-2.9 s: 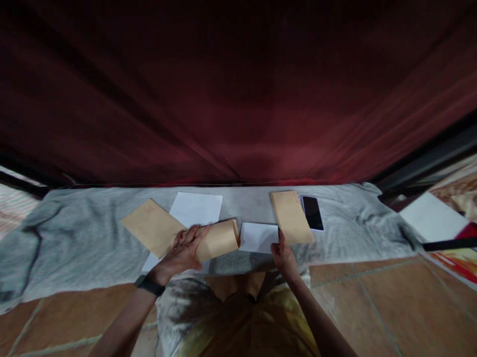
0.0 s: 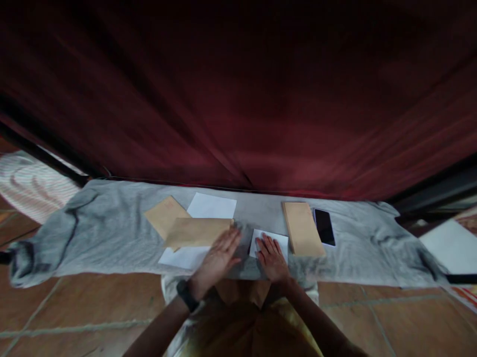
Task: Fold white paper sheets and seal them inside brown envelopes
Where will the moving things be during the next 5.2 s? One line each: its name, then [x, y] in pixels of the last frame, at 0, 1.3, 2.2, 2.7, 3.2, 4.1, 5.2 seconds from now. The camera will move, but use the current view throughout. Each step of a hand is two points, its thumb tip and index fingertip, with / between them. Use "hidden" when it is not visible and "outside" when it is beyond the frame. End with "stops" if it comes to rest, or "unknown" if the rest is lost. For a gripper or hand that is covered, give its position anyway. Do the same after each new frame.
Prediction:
left hand: [236, 260]/[242, 236] [260, 251]/[261, 235] [268, 282]/[265, 253] [261, 281]/[261, 256] [265, 249]/[264, 234] [257, 253]/[253, 234] [258, 274]/[255, 252]
right hand: [261, 254]/[256, 241] [267, 248]/[266, 235] [268, 250]/[267, 237] [266, 258]/[266, 242] [266, 257]/[268, 242] [268, 248]/[271, 235] [260, 247]/[264, 232]

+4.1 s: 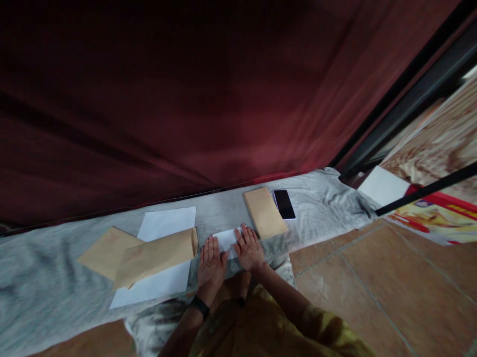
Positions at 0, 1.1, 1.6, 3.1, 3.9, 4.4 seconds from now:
left hand: [224, 254]/[216, 238] [230, 274]/[221, 254] [215, 251]/[216, 236] [227, 254]/[224, 240] [204, 271]/[198, 243] [171, 277]/[173, 236]
right hand: [235, 245]/[236, 231] [227, 247]/[228, 231] [235, 243]/[235, 228] [233, 253]/[228, 240] stops

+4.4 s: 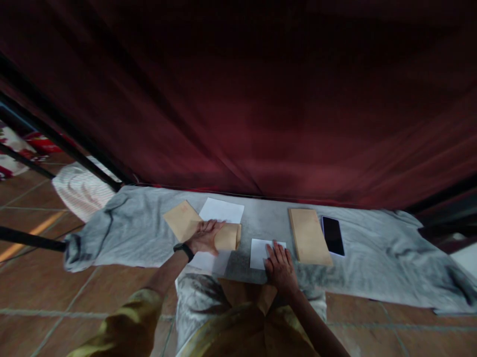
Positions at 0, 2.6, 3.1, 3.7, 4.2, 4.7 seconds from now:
brown envelope: [216, 236] [274, 282] [247, 277] [218, 259] [217, 261] [225, 255]
left hand: [217, 255]/[225, 223] [275, 292]/[308, 297] [249, 292]/[263, 269] [222, 268]/[220, 241] [222, 271]/[219, 244] [229, 268]/[223, 241]
right hand: [269, 261]/[268, 247] [264, 284]/[254, 270] unknown

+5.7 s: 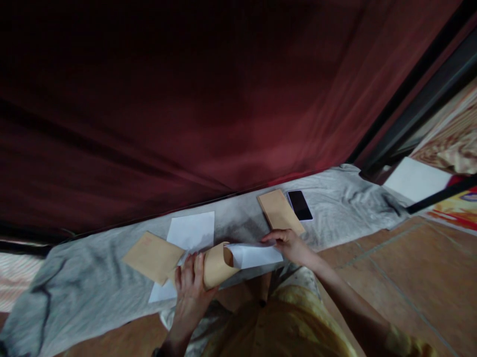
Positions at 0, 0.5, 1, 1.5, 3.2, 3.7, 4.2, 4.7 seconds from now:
brown envelope: [208, 269] [212, 268] [218, 266] [233, 259] [229, 231] [232, 231] [229, 231] [228, 230]
folded white paper sheet: [254, 255] [255, 256] [242, 265] [251, 246] hidden hidden hidden hidden
left hand: [213, 278]/[201, 255] [216, 277]/[204, 256] [229, 274]/[208, 252] [237, 270]/[224, 247] [245, 258]/[241, 257] [239, 256]/[232, 249] unknown
right hand: [274, 247]/[261, 244] [267, 242]/[257, 247] [255, 275]/[248, 272] [256, 253]/[252, 249] [251, 247]/[257, 243] [255, 245]/[259, 238] [251, 249]/[248, 241] [248, 252]/[242, 246]

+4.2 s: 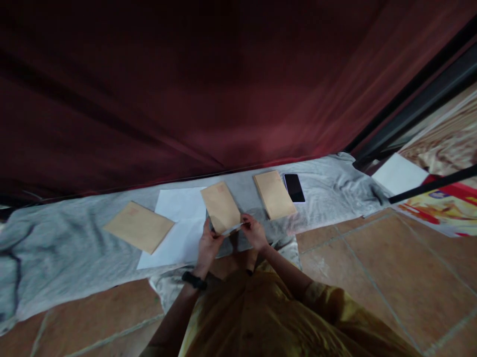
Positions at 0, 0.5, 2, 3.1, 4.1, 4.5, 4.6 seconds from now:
right hand: [243, 225]/[240, 217] [240, 227]/[234, 222] [240, 223]/[238, 223] [238, 237]/[237, 223] [234, 243]/[229, 230] stops

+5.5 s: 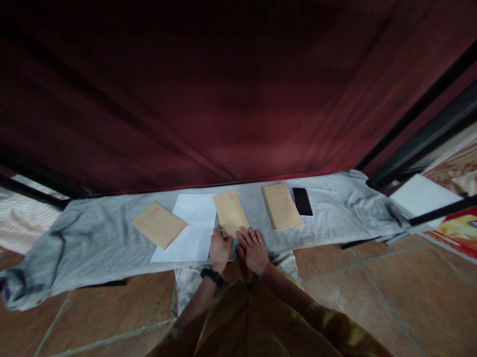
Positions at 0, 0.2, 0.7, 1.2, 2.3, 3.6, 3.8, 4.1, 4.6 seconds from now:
brown envelope: [232, 214] [231, 212] [236, 203] [237, 212] stops
left hand: [229, 237]/[223, 228] [230, 233]/[225, 225] [234, 223]/[233, 224] [237, 232]/[231, 227] [238, 250]/[238, 237] [248, 247]/[249, 232] [247, 247]/[248, 232] [242, 254]/[240, 237] [245, 252]/[243, 236]
right hand: [237, 249]/[236, 234] [236, 246]/[236, 232] [246, 225]/[240, 228] [246, 235]/[242, 238] [253, 245]/[248, 232] [253, 242]/[248, 231] [250, 242]/[246, 230] stops

